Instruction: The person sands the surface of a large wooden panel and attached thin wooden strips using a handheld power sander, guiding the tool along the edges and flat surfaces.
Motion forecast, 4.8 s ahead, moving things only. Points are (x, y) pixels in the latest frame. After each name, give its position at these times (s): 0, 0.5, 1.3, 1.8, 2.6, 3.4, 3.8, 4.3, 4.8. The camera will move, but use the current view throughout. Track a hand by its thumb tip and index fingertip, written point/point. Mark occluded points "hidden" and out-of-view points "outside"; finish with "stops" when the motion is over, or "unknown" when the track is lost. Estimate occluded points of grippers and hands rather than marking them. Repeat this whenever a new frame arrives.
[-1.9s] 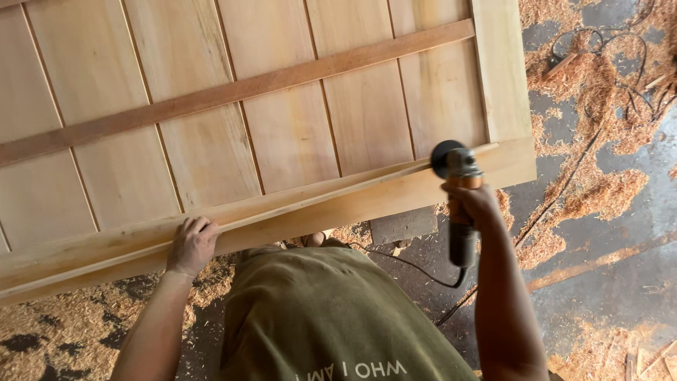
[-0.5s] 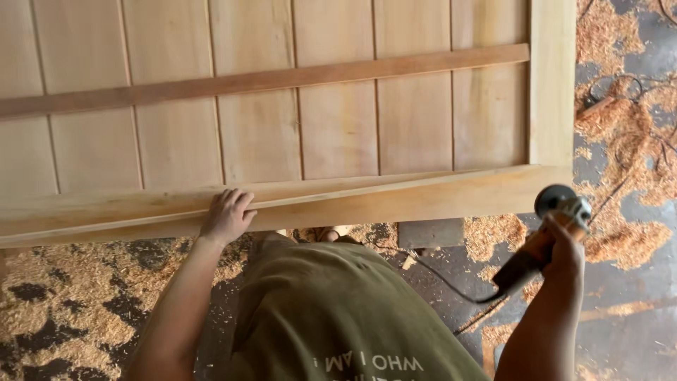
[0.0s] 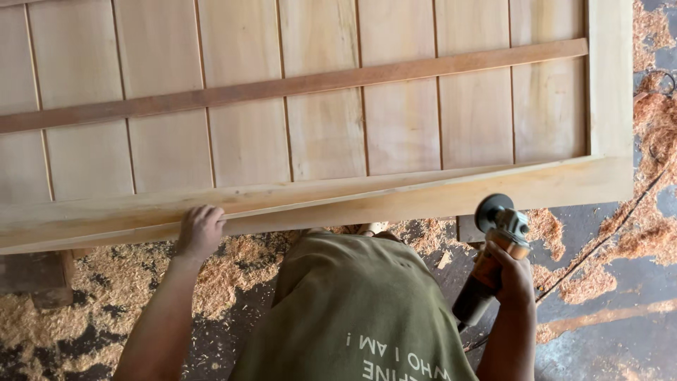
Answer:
orange and black handheld disc sander: (493, 259) (415, 258) (368, 259) (372, 260) (360, 255) (330, 248) (297, 243) (323, 238) (389, 232)
long thin pale wooden strip: (286, 207) (286, 209) (270, 210) (280, 196) (282, 198) (267, 195) (268, 200) (285, 195) (318, 191)
left hand: (226, 218)/(223, 212) (261, 218)/(273, 201) (208, 230)/(209, 216) (291, 197)/(292, 200) (282, 200)/(276, 199) (199, 207)/(193, 207) (239, 205)/(233, 205) stops
right hand: (490, 246)/(491, 240) (405, 255)/(408, 249) (350, 261)/(360, 259) (355, 263)/(364, 258) (343, 258)/(354, 253) (310, 254)/(325, 249) (277, 250)/(296, 244) (300, 241)/(318, 238) (369, 228)/(383, 231)

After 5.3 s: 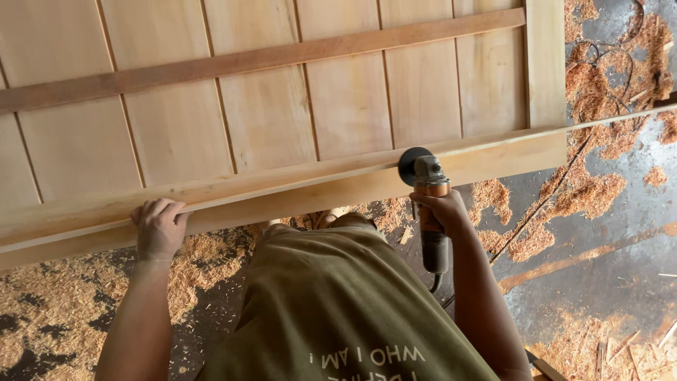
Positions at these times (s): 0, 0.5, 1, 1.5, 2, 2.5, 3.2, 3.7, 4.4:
orange and black handheld disc sander: (431, 205) (502, 191) (500, 212) (415, 221) (398, 239) (371, 230) (341, 211) (390, 192) (498, 174)
long thin pale wooden strip: (317, 180) (333, 175) (323, 172) (267, 171) (265, 179) (239, 181) (245, 176) (273, 173) (288, 183)
left hand: (190, 212)/(184, 209) (186, 210)/(180, 207) (143, 220)/(138, 219) (273, 195)/(272, 163) (266, 181)/(273, 165) (251, 185)/(243, 179) (240, 183)/(236, 176) (212, 193)/(217, 189) (202, 205)/(203, 196)
right hand: (414, 198)/(421, 197) (490, 176)/(494, 177) (497, 197)/(499, 198) (407, 215)/(413, 211) (387, 231)/(392, 225) (353, 231)/(363, 225) (321, 216)/(337, 214) (370, 193)/(380, 192) (485, 163)/(490, 165)

